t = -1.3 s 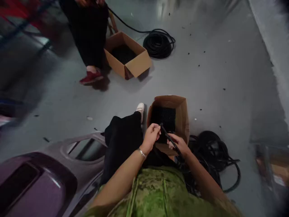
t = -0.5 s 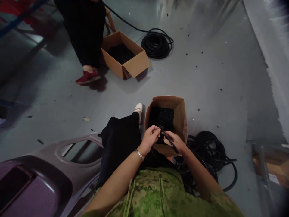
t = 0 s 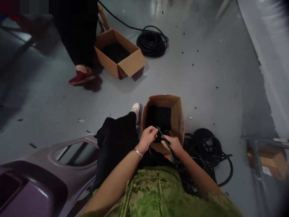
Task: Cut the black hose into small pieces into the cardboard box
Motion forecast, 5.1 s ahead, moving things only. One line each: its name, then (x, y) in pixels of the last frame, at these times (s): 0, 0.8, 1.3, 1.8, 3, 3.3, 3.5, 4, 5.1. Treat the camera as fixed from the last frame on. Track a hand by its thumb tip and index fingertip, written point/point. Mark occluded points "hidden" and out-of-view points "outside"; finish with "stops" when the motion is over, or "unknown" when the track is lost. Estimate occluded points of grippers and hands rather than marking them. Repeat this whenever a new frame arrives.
right hand: (162, 141)/(160, 139) (163, 142)/(162, 139) (162, 142)/(159, 136) (161, 140)/(158, 136) (164, 142)/(161, 140) (162, 142)/(160, 139) (160, 140)/(158, 135) (159, 138)/(157, 133) (163, 142)/(162, 138)

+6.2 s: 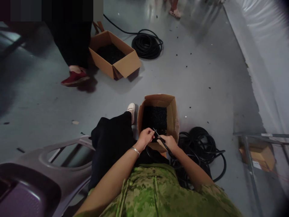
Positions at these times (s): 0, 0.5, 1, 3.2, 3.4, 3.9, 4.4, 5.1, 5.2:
black scissors: (161, 139) (162, 139) (160, 127) (107, 177) (142, 150) (165, 135) (165, 135) stops
long black hose: (147, 151) (148, 149) (148, 147) (140, 84) (132, 84) (118, 135) (130, 146) stops
left hand: (157, 130)/(154, 134) (155, 128)/(153, 131) (158, 128)/(156, 132) (136, 83)/(138, 88) (132, 86)/(135, 91) (153, 119)/(153, 120) (156, 126)/(157, 125) stops
right hand: (158, 140)/(157, 139) (157, 138)/(157, 139) (155, 126)/(156, 124) (99, 196)/(97, 183) (144, 148)/(135, 146) (160, 136)/(159, 129) stops

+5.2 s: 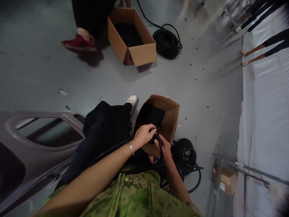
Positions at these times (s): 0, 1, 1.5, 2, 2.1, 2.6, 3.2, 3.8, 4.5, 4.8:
black scissors: (158, 139) (156, 145) (159, 141) (158, 141) (158, 142) (156, 143) (161, 140) (159, 140) stops
left hand: (155, 130)/(157, 130) (152, 133)/(150, 133) (154, 133)/(153, 133) (153, 132)/(152, 133) (153, 132)/(152, 133) (151, 134)/(150, 135) (154, 127)/(156, 125) (154, 129)/(156, 127) (153, 129)/(154, 130) (153, 130)/(154, 130)
right hand: (155, 140)/(154, 133) (152, 145)/(152, 140) (154, 141)/(154, 134) (154, 141)/(152, 136) (153, 141)/(152, 137) (151, 143)/(150, 140) (156, 139)/(156, 132) (154, 139)/(154, 132) (153, 140)/(152, 134) (153, 141)/(152, 136)

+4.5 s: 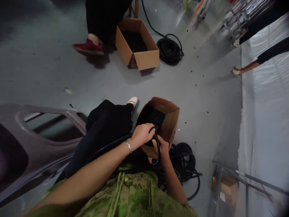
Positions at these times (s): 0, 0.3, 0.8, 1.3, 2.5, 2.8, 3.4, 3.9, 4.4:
black scissors: (157, 141) (157, 141) (155, 142) (155, 141) (156, 140) (152, 138) (155, 139) (162, 135) (163, 130)
long black hose: (124, 138) (125, 138) (124, 135) (124, 135) (123, 137) (122, 137) (122, 137) (122, 136) (121, 129)
right hand: (153, 140)/(152, 134) (153, 141)/(152, 136) (151, 141)/(149, 137) (151, 140)/(149, 135) (151, 139)/(152, 133) (149, 140)/(152, 130) (150, 140)/(156, 133) (158, 133)/(160, 126) (156, 130)/(159, 123)

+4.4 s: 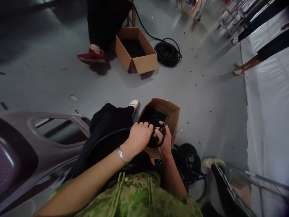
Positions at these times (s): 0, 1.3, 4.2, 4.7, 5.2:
black scissors: (163, 130) (156, 138) (152, 149) (154, 146) (156, 144)
long black hose: (122, 130) (123, 132) (129, 136) stops
left hand: (150, 130)/(149, 131) (153, 125)/(152, 124) (149, 136)/(149, 134) (150, 134)/(150, 133) (151, 133)/(151, 132)
right hand: (156, 129)/(159, 122) (150, 136)/(151, 128) (149, 145)/(147, 145) (151, 141)/(149, 141) unknown

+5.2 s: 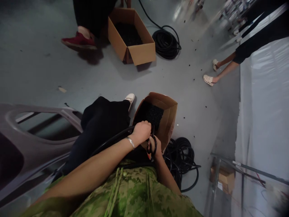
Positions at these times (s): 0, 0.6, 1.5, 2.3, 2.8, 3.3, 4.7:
left hand: (148, 128)/(148, 127) (151, 122)/(152, 121) (151, 122)/(153, 121) (147, 125)/(147, 124) (147, 128)/(149, 126) stops

